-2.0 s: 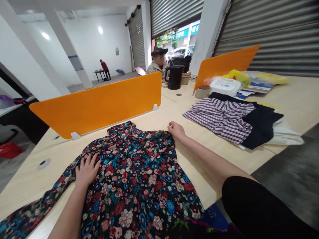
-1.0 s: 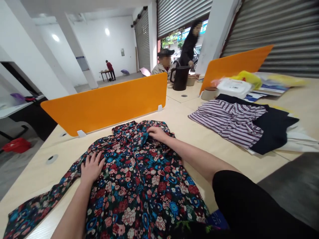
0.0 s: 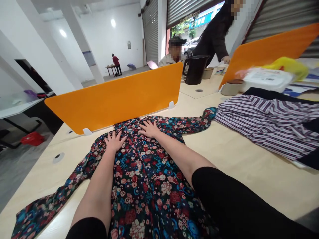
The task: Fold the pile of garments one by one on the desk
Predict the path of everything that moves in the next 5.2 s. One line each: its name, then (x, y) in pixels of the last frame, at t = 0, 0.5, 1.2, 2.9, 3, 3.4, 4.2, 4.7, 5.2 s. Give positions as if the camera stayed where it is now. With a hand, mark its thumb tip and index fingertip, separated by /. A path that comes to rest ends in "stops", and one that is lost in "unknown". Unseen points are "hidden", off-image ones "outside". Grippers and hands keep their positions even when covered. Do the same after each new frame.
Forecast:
dark floral shirt: (146, 174) (144, 173) (145, 188) (154, 171) (154, 172) (153, 178) (152, 169) (150, 178) (147, 182)
left hand: (125, 137)/(120, 132) (117, 170)/(116, 157) (112, 230)/(112, 206) (155, 187)/(155, 170) (154, 186)/(152, 169) (155, 188)/(153, 170) (129, 143)/(136, 141) (116, 155)/(118, 152) (117, 156)/(115, 151)

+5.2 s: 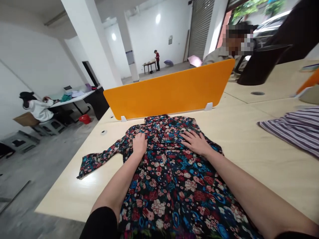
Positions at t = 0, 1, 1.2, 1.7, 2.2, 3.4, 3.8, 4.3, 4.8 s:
right hand: (182, 142)/(180, 134) (182, 141)/(180, 134) (182, 140)/(180, 134) (184, 138)/(182, 132) (172, 142)/(170, 142) (174, 134)/(174, 131) unknown

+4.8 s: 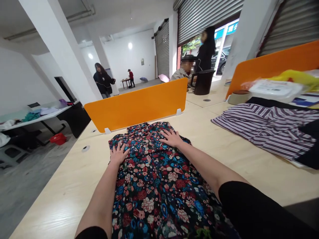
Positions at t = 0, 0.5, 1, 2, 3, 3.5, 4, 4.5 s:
dark floral shirt: (155, 174) (157, 183) (157, 183) (156, 177) (168, 213) (151, 157) (147, 147) (149, 170)
left hand: (129, 149)/(125, 143) (127, 178)/(125, 167) outside outside outside (107, 153)/(108, 151) (126, 177)/(127, 167) (102, 213)/(115, 202)
right hand: (160, 139)/(160, 132) (168, 155)/(166, 145) (227, 188)/(220, 181) outside/(223, 233) outside (188, 135)/(178, 133) (176, 157)/(171, 148) (203, 178)/(191, 175)

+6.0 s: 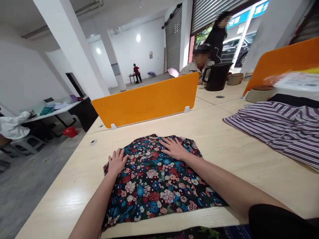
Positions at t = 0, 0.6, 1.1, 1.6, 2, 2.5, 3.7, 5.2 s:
dark floral shirt: (155, 178) (163, 174) (153, 172) (133, 181) (133, 180) (137, 184) (145, 218) hidden
left hand: (127, 156)/(123, 149) (168, 176)/(162, 165) (200, 187)/(200, 185) (114, 212)/(116, 205) (128, 222)/(129, 208) (113, 238)/(113, 234) outside/(126, 238) unknown
right hand: (161, 150)/(159, 141) (176, 143)/(182, 136) (172, 146)/(173, 145) (127, 144)/(128, 142) (125, 177)/(123, 168) (134, 182)/(133, 167) (142, 192)/(140, 179) (163, 176)/(159, 174)

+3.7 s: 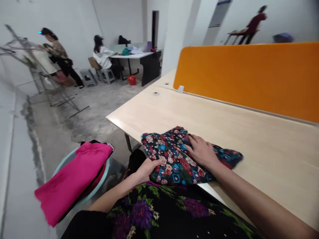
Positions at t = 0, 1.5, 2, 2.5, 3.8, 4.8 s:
purple and white striped shirt: hidden hidden hidden hidden (238, 130) (226, 125)
right hand: (186, 145)/(187, 137) (221, 149)/(216, 146) outside outside (281, 171)/(271, 167) (307, 177)/(304, 163)

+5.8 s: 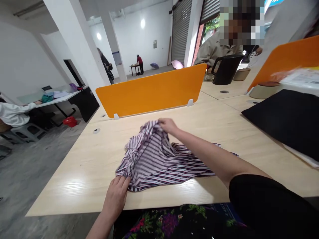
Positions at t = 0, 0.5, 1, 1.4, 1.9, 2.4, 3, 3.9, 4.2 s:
purple and white striped shirt: (157, 161) (166, 156) (162, 155) (161, 157) (160, 138) (149, 133) (151, 137) (155, 152) (154, 161)
left hand: (125, 186)/(132, 178) (132, 168)/(133, 160) (114, 154)/(115, 150) (119, 155)/(121, 156) (102, 127)/(102, 126) (131, 155)/(129, 156) (132, 167)/(128, 166) (105, 187)/(108, 179) (98, 200)/(104, 193)
right hand: (160, 127)/(157, 127) (185, 143)/(181, 144) (174, 122)/(168, 118) (181, 119)/(177, 118) (186, 95)/(188, 95) (173, 147)/(170, 142) (193, 155)/(191, 156) (216, 169)/(217, 172) (220, 171)/(218, 173)

